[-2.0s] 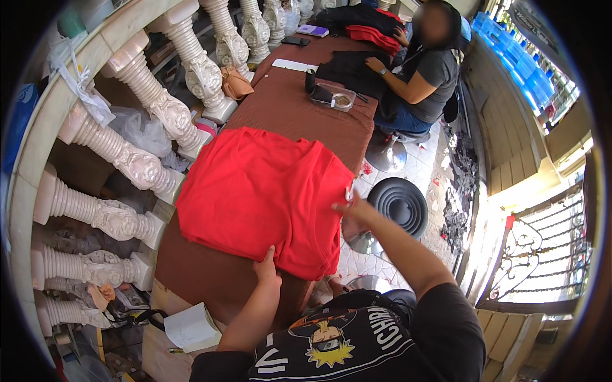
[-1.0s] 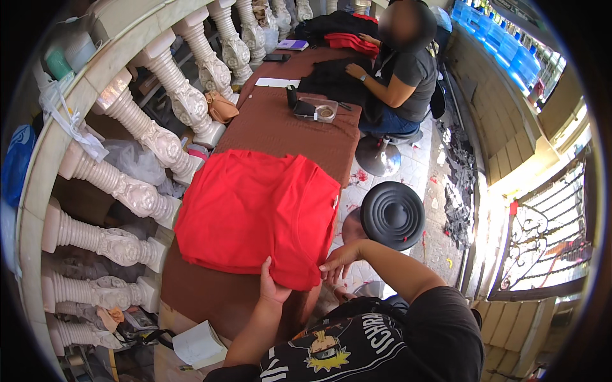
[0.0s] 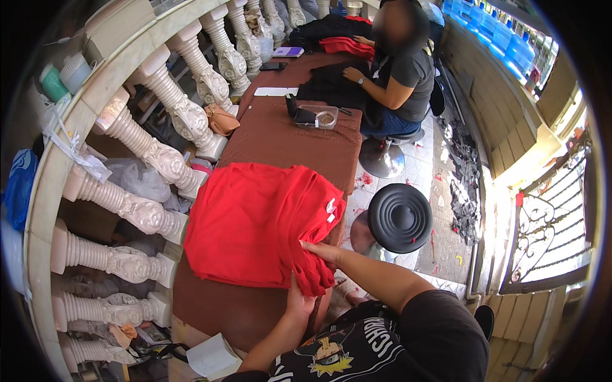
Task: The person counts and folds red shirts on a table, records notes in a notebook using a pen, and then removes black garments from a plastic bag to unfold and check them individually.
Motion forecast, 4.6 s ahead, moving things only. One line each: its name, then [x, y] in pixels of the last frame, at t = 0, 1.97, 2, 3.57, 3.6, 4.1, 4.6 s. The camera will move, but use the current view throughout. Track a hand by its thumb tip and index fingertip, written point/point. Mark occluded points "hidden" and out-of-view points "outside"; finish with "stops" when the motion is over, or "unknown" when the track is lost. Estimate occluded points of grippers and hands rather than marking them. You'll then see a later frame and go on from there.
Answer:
stack of red shirts: [263, 224] [370, 198] [388, 197] [559, 303] [560, 301] [538, 163] [430, 114]
left hand: [292, 270]/[307, 264] [283, 302]/[269, 284] [283, 301]/[269, 284] [350, 220]/[348, 199] [350, 221]/[348, 199] [327, 219]/[308, 205] [295, 306]/[273, 307]
right hand: [301, 239]/[291, 251] [364, 175]/[338, 175] [381, 171]/[355, 168] [502, 274]/[496, 271] [501, 272]/[495, 270] [466, 216]/[458, 217] [384, 198]/[378, 202]

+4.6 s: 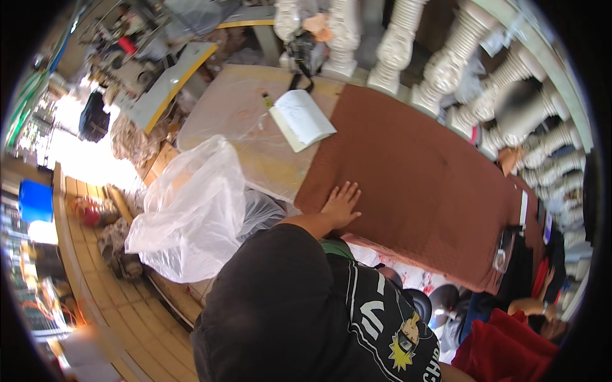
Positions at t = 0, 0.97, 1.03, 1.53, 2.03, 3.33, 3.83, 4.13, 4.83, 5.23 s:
stack of red shirts: [505, 349] [268, 19] [261, 26] [209, 69] [230, 100] [237, 95] stops
white notebook: [302, 119] [302, 119] [302, 119] [302, 119] [297, 121] [379, 162] [380, 156] [386, 148] stops
pen and yellow thread snips: [267, 101] [267, 101] [267, 101] [267, 101] [267, 101] [282, 105] [295, 115] [324, 110] [418, 181] [409, 166]
left hand: [359, 213]/[359, 191] [179, 75]/[210, 57] [167, 76]/[192, 60] [167, 116]/[176, 110] [209, 142]/[211, 138] [288, 121]/[280, 121] [294, 122]/[287, 119] [321, 120]/[321, 122] [396, 182]/[393, 178] [385, 169]/[388, 158]
right hand: [441, 308]/[435, 302] [319, 17]/[313, 23] [296, 11]/[291, 17] [251, 31]/[249, 36] [303, 109]/[312, 95] [386, 172]/[396, 167] [367, 183]/[371, 179] [423, 219]/[425, 221] [492, 266]/[487, 266] [486, 262]/[484, 260]

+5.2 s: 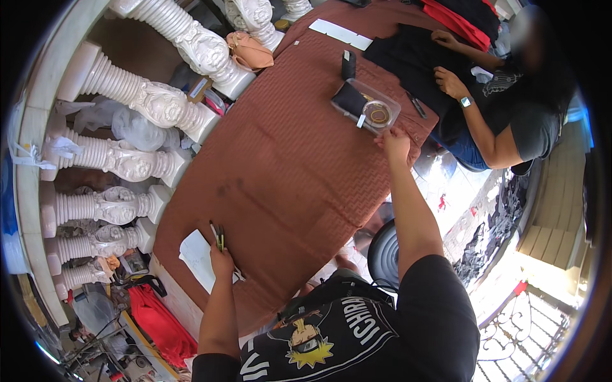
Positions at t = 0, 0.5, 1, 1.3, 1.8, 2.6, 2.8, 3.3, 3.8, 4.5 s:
clear plastic container: [367, 107] [321, 144] stops
black pincushion: [350, 99] [350, 99] [350, 99] [350, 99] [350, 99] [350, 99] [350, 99] [350, 99] [305, 140] [300, 140]
sewing needle with thread: hidden hidden hidden hidden hidden [330, 126] [365, 97] [363, 114] [330, 129] hidden
left hand: [225, 248]/[216, 240] [227, 248]/[217, 241] [227, 247]/[216, 242] [227, 247]/[217, 243] [225, 231]/[209, 226] [341, 148]/[331, 123] [326, 141]/[333, 137] [317, 133]/[321, 132] [297, 148]/[294, 137] [292, 153]/[287, 145]
right hand: [385, 128]/[382, 129] [342, 166]/[352, 161] [309, 149]/[312, 136] [309, 145]/[311, 142] [315, 138]/[317, 137] [340, 120]/[337, 121] [375, 99]/[371, 99] [374, 116]/[369, 116] [334, 130]/[334, 129] [308, 143]/[308, 135]

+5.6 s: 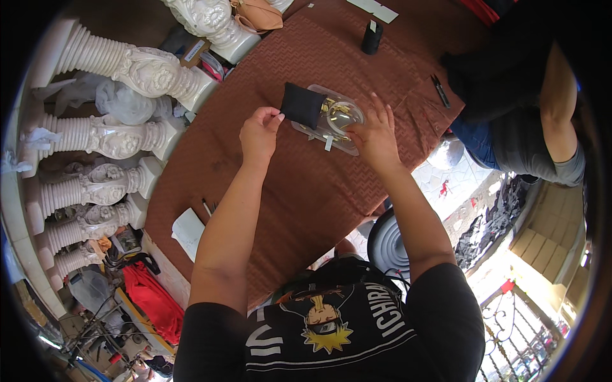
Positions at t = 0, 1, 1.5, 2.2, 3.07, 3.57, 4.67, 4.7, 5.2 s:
white notebook: [187, 232] [187, 232] [187, 232] [187, 232] [187, 232] [207, 235] [217, 230] [215, 231] [212, 229]
pen and yellow thread snips: [208, 208] [208, 208] [208, 208] [208, 208] [214, 215] [224, 208] [279, 150] [274, 153] [272, 163]
black pincushion: [302, 105] [314, 115] stops
left hand: [280, 116]/[275, 114] [298, 132]/[298, 123] [268, 274]/[268, 269] [232, 357]/[228, 352] [195, 317]/[186, 305] [224, 246]/[196, 248] [215, 247]/[216, 245] [211, 247]/[214, 244] [201, 245]/[206, 243]
right hand: [350, 136]/[350, 131] [364, 144]/[362, 131] [255, 162]/[251, 156] [201, 336]/[183, 334] [214, 227]/[221, 214] [233, 221]/[238, 208] [277, 159]/[283, 145] [270, 162]/[276, 147] [221, 215]/[220, 196]

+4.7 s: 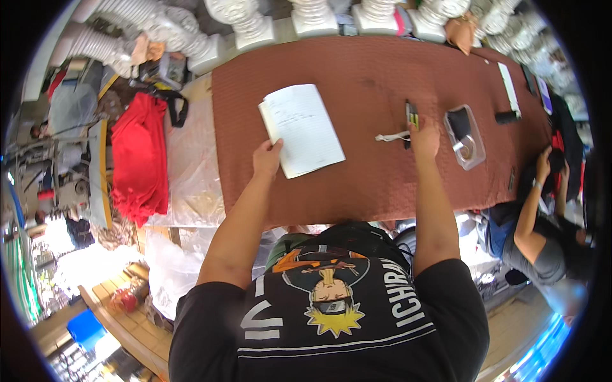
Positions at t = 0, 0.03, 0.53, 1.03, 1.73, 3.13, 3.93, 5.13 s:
white notebook: [301, 130] [301, 129] [320, 123] [316, 129] [296, 123] [233, 108] [217, 40] [223, 48]
left hand: [282, 143]/[278, 143] [281, 140]/[280, 140] [300, 127]/[303, 130] [303, 127]/[299, 118] [271, 108]/[278, 107] [252, 116]/[260, 111] [219, 53]/[214, 51] [235, 94]/[225, 81]
right hand: [406, 122]/[415, 118] [403, 120]/[413, 114] [339, 119]/[345, 105] [338, 121]/[334, 115] [307, 103]/[295, 92] [258, 147]/[244, 119] [286, 145]/[289, 119] [284, 144]/[286, 118]

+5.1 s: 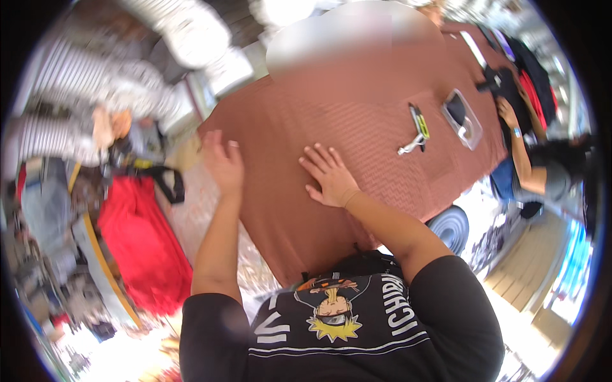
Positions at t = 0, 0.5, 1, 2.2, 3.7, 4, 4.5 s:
large translucent plastic bag: [239, 328] [239, 328] [239, 328] [239, 328] [287, 331] [269, 349] [283, 355]
left hand: [238, 144]/[221, 132] [287, 266]/[262, 268] [257, 268]/[252, 271] [298, 305]/[291, 303] [307, 362]/[297, 360] [209, 368]/[206, 371] [320, 339]/[308, 331]
right hand: [311, 186]/[306, 158] [343, 177]/[344, 155] [420, 145]/[418, 128] [373, 170]/[372, 143] [294, 360]/[291, 362] [304, 366]/[301, 368] [291, 367]/[290, 368]

